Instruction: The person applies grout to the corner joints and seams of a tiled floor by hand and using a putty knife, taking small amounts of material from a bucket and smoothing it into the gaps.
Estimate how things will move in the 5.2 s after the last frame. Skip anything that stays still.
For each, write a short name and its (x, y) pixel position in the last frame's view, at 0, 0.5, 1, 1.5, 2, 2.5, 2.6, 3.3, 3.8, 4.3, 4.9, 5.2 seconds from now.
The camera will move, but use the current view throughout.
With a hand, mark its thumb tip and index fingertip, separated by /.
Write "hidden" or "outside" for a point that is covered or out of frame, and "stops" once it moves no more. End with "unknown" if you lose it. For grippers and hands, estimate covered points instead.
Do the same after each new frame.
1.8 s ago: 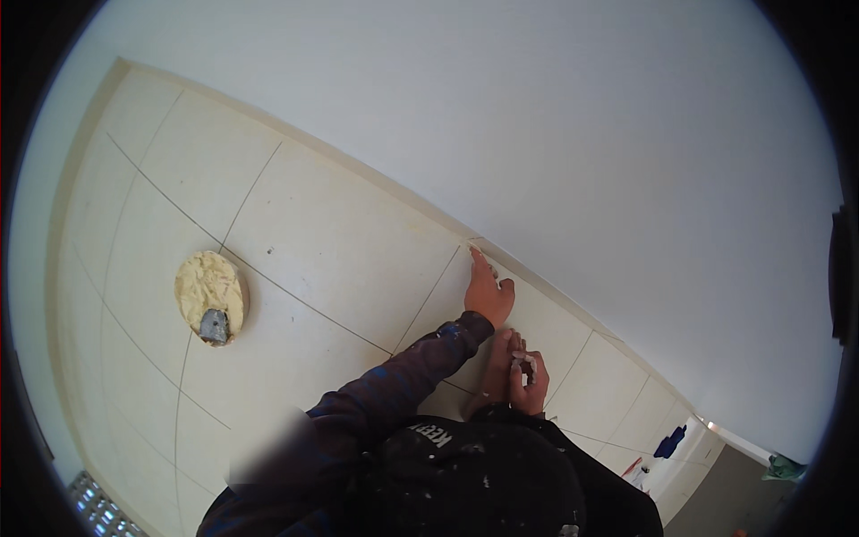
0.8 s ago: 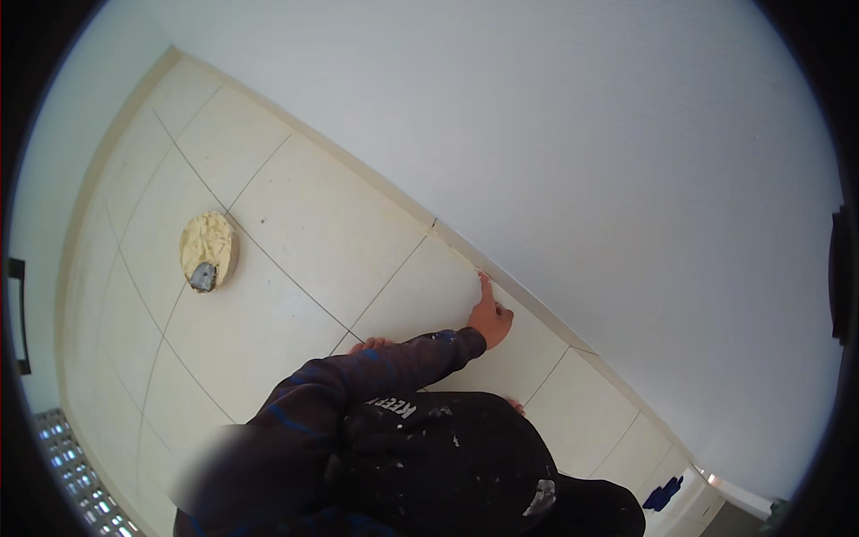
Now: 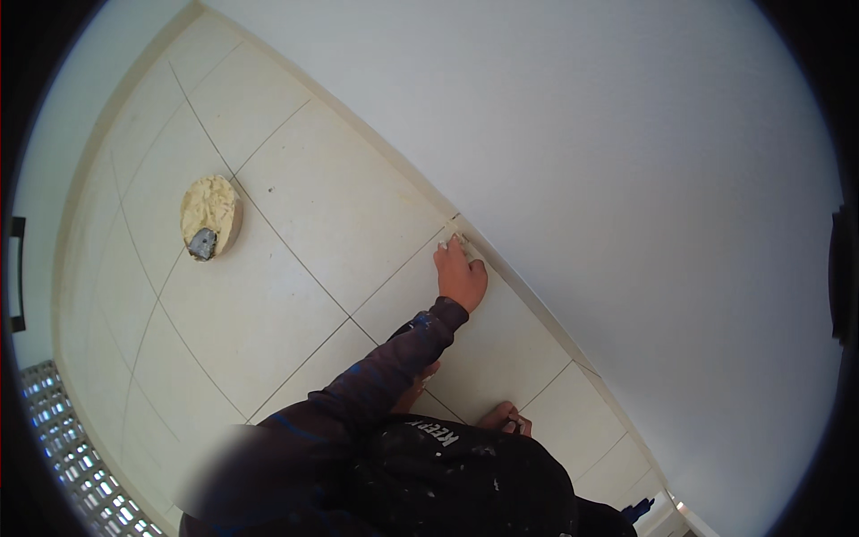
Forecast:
left hand: (467, 263)/(457, 235) (463, 321)/(460, 310) (443, 310)/(440, 287) (421, 274)/(423, 261) (430, 278)/(431, 260) (417, 289)/(420, 260) (418, 298)/(419, 267) (411, 281)/(406, 253) (387, 262)/(379, 232) (407, 260)/(406, 243) (394, 269)/(393, 258) (403, 267)/(405, 261)
right hand: (514, 430)/(508, 427) (515, 474)/(503, 470) (480, 450)/(478, 446) (469, 416)/(469, 414) (476, 421)/(477, 418) (461, 428)/(461, 423) (456, 429)/(456, 424) (457, 417)/(458, 413) (421, 390)/(424, 387) (446, 390)/(448, 387) (449, 399)/(450, 396) (450, 402)/(452, 399)

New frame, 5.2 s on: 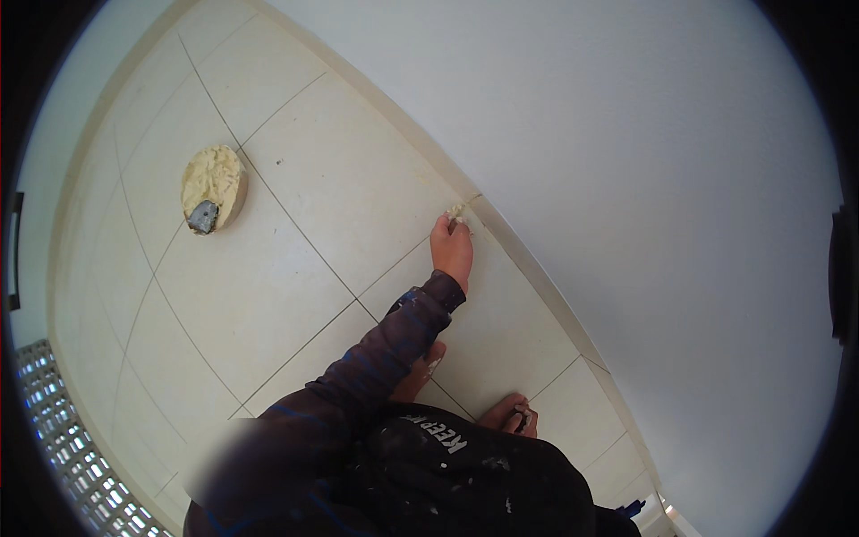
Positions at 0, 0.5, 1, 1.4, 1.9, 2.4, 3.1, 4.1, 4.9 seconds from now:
left hand: (464, 222)/(464, 215) (474, 220)/(476, 215) (450, 219)/(457, 208) (476, 248)/(465, 225) (506, 286)/(496, 246) (565, 392)/(558, 350) (651, 406)/(642, 372) (540, 297)/(542, 258) (634, 349)/(639, 323)
right hand: (520, 412)/(519, 407) (523, 417)/(521, 412) (519, 407)/(518, 403) (528, 429)/(527, 422) (534, 438)/(532, 432) (546, 476)/(543, 468) (622, 456)/(621, 451) (601, 465)/(598, 458) (629, 432)/(627, 427)

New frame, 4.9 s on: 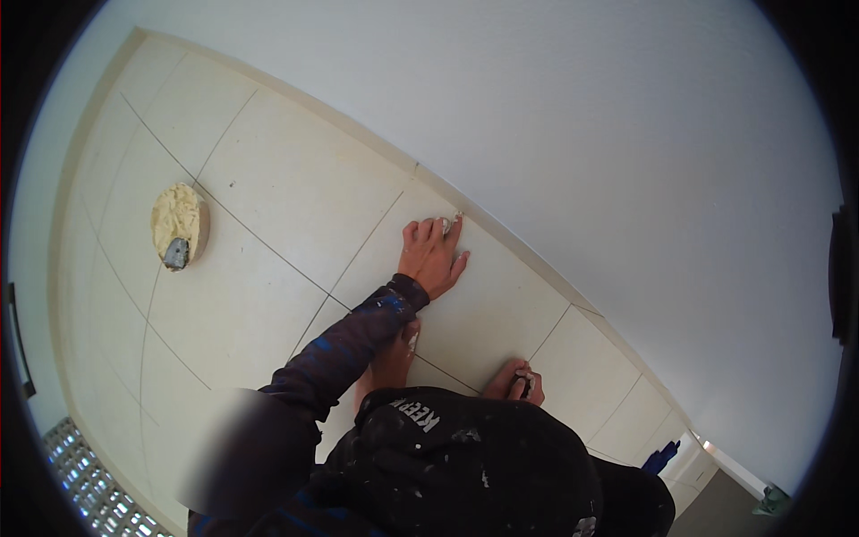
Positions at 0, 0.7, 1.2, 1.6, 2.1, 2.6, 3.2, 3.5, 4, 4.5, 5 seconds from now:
left hand: (465, 254)/(458, 216) (531, 324)/(509, 286) (651, 364)/(652, 360) (694, 284)/(698, 285) (474, 242)/(479, 223) (325, 173)/(322, 164) (281, 188)/(272, 153) (219, 196)/(216, 158) (279, 434)/(288, 404) (761, 391)/(761, 387) (774, 377)/(775, 367)
right hand: (521, 379)/(520, 372) (501, 382)/(501, 378) (617, 436)/(615, 430) (685, 380)/(681, 377) (574, 390)/(571, 383) (475, 409)/(479, 401) (483, 423)/(482, 413) (488, 468)/(487, 458) (517, 522)/(516, 513) (734, 458)/(734, 454) (719, 484)/(719, 480)

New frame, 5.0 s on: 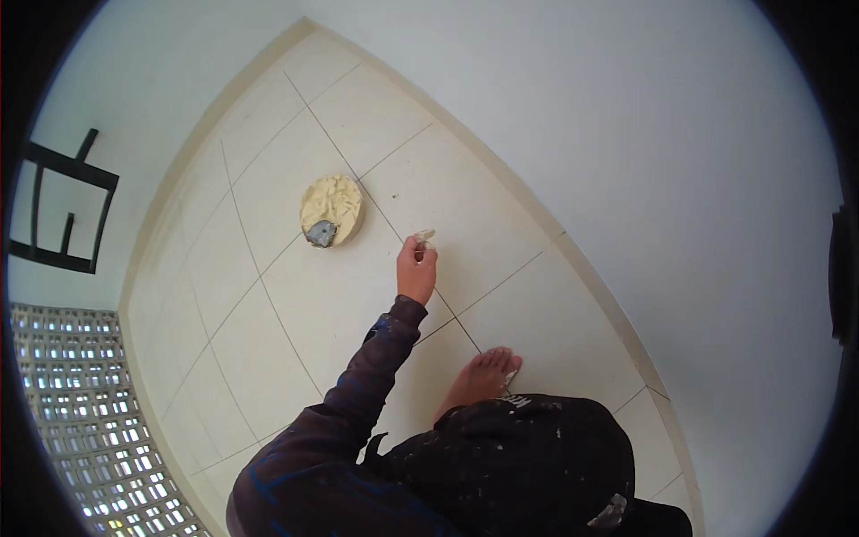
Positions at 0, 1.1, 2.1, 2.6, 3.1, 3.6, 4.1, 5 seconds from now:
round bucket of cream grout: (331, 211) hidden (312, 250) (280, 220) stops
metal putty knife: hidden (582, 256) (565, 468) stops
left hand: (429, 255)/(428, 241) (303, 463)/(291, 462) (320, 277)/(314, 256) (359, 273)/(357, 260) (386, 239)/(392, 245) (464, 201)/(462, 186) (483, 209)/(474, 180) (466, 186)/(457, 171)
right hand: (546, 399)/(548, 392) (585, 274)/(594, 259) (641, 458)/(646, 466) (570, 423)/(579, 407) (565, 432)/(573, 423) (530, 415)/(536, 404) (512, 406)/(520, 392) (522, 410)/(529, 396)

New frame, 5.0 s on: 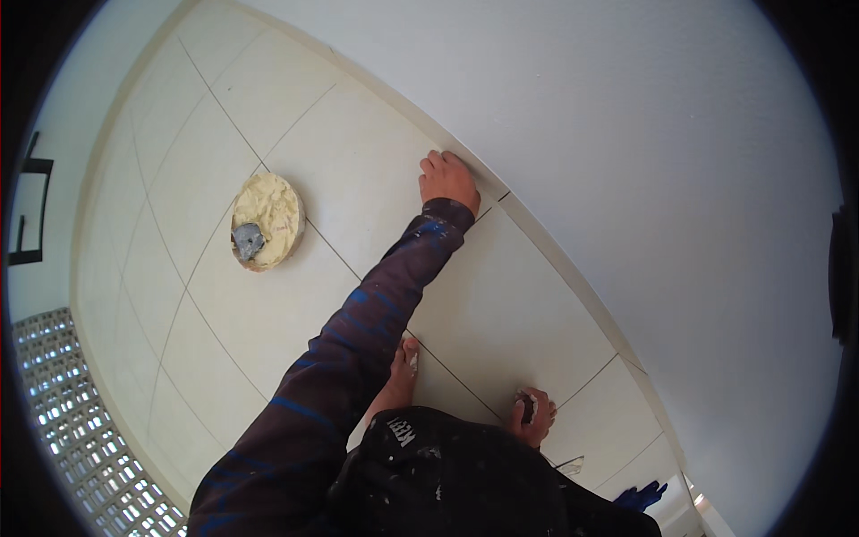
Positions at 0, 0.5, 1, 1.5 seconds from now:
left hand: (459, 182)/(449, 166) (514, 258)/(507, 218) (498, 217)/(477, 183) (522, 233)/(505, 184)

